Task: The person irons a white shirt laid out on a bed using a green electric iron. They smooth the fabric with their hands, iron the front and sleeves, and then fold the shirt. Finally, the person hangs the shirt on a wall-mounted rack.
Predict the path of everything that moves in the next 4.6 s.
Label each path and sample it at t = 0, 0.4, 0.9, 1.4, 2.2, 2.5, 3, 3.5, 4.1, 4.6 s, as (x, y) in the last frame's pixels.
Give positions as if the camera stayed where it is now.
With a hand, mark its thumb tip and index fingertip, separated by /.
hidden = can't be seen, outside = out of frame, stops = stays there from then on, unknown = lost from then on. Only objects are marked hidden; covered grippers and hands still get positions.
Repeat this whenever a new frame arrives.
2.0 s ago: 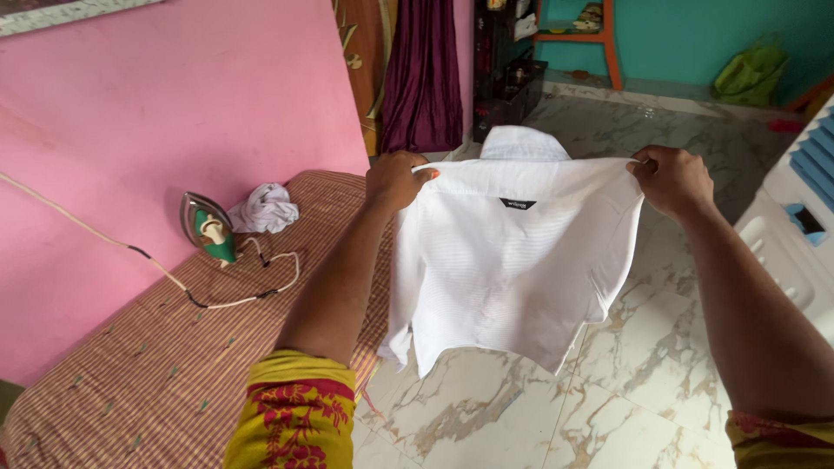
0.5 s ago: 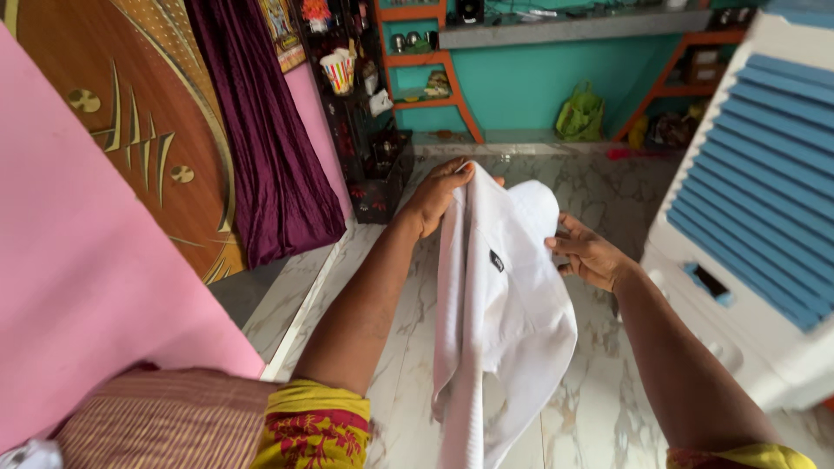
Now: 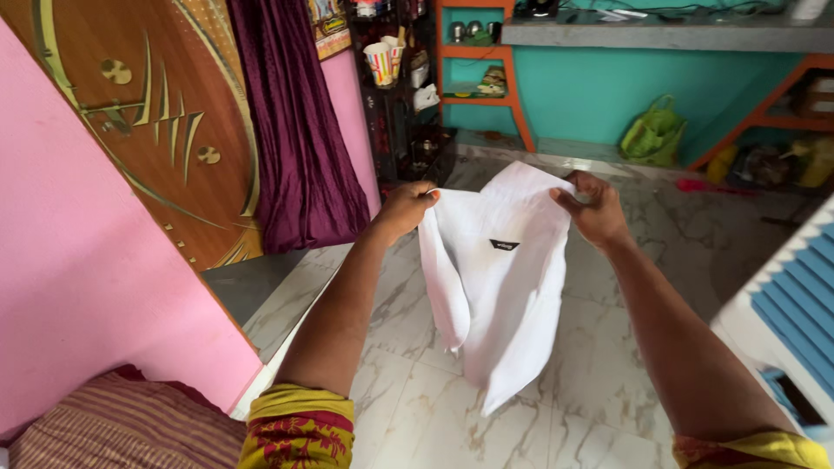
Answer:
white long-sleeved shirt with black label: (499, 280) (458, 209) (421, 161) (360, 121) (244, 110) (198, 103) (123, 94) (50, 91) outside outside
left hand: (440, 193)/(442, 201) (426, 147)/(425, 122) (398, 105)/(398, 102) (334, 62)/(333, 64) (214, 68)/(199, 63) (166, 62)/(148, 55) (74, 62)/(65, 63) outside outside outside
right hand: (552, 191)/(560, 194) (467, 129)/(472, 125) (414, 83)/(418, 85) (350, 57)/(353, 60) (228, 63)/(227, 61) (178, 59)/(180, 57) (86, 57)/(87, 57) (12, 59)/(7, 59) outside outside

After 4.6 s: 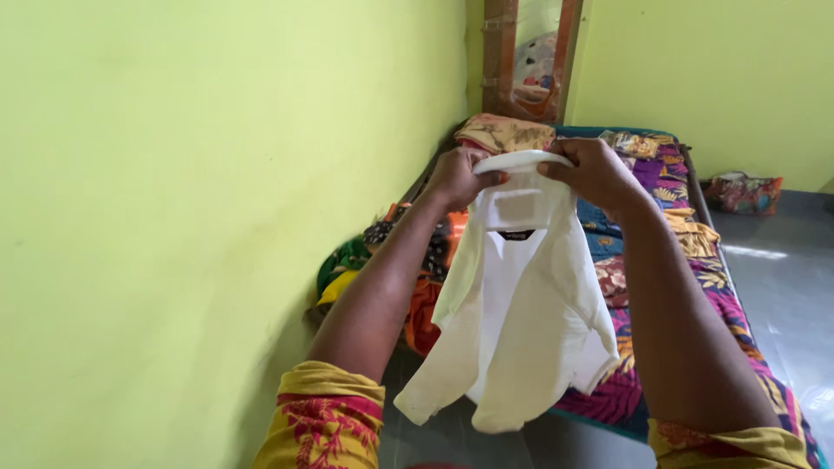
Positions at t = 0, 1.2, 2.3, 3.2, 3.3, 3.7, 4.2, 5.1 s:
white long-sleeved shirt with black label: (515, 293) (810, 204) outside outside outside hidden hidden hidden
left hand: (507, 177)/(495, 171) outside outside unknown
right hand: (539, 169)/(544, 162) outside unknown

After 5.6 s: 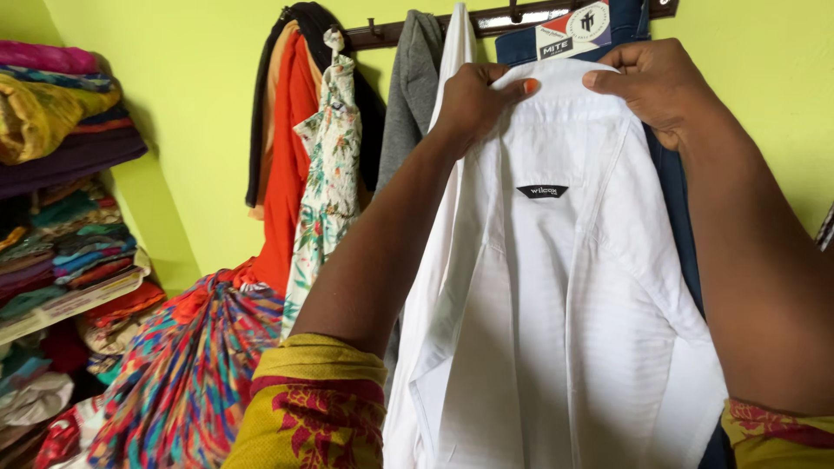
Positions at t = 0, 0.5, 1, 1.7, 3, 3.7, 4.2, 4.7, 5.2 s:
white long-sleeved shirt with black label: (560, 274) (570, 212) (585, 175) (596, 181) (576, 203) (555, 227) (555, 227) (605, 273) (556, 267)
left hand: (534, 85)/(512, 83) outside outside outside (521, 85)/(525, 42) (525, 198)/(492, 111) (485, 217)/(469, 178) (445, 173)/(440, 150) (462, 280)/(423, 255)
right hand: (591, 80)/(599, 85) (612, 1)/(618, 1) outside outside (608, 13)/outside (594, 197)/(659, 150) (596, 245)/(634, 213) (781, 193)/(816, 144) (688, 289)/(743, 259)

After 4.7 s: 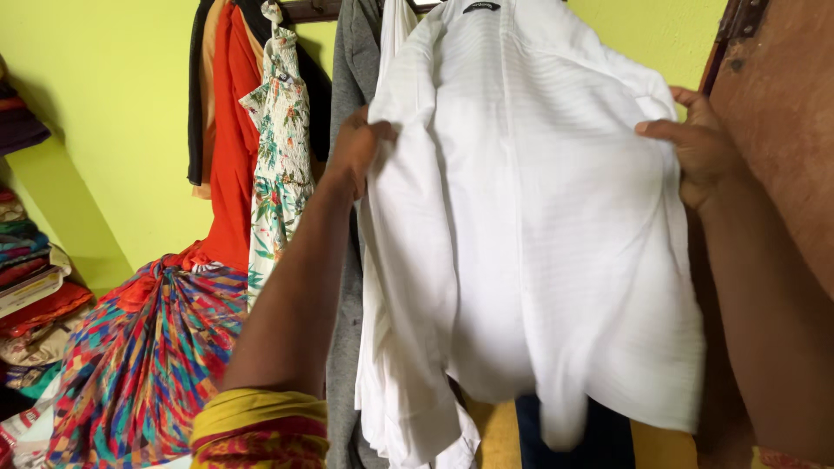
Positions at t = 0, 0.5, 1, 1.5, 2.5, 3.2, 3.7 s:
white long-sleeved shirt with black label: (528, 208) (491, 210) (486, 214) (482, 220) (479, 220) (490, 228) (482, 229)
left hand: (395, 132)/(387, 114) (415, 228)/(378, 211) (419, 243)/(391, 227) (350, 228)/(346, 232) (408, 305)/(423, 263) (487, 346)/(497, 337) (667, 408)/(672, 319)
right hand: (637, 133)/(659, 98) (586, 215)/(622, 189) (530, 253)/(565, 238) (635, 254)/(654, 253) (573, 302)/(595, 281) (568, 334)/(580, 323) (728, 396)/(805, 317)

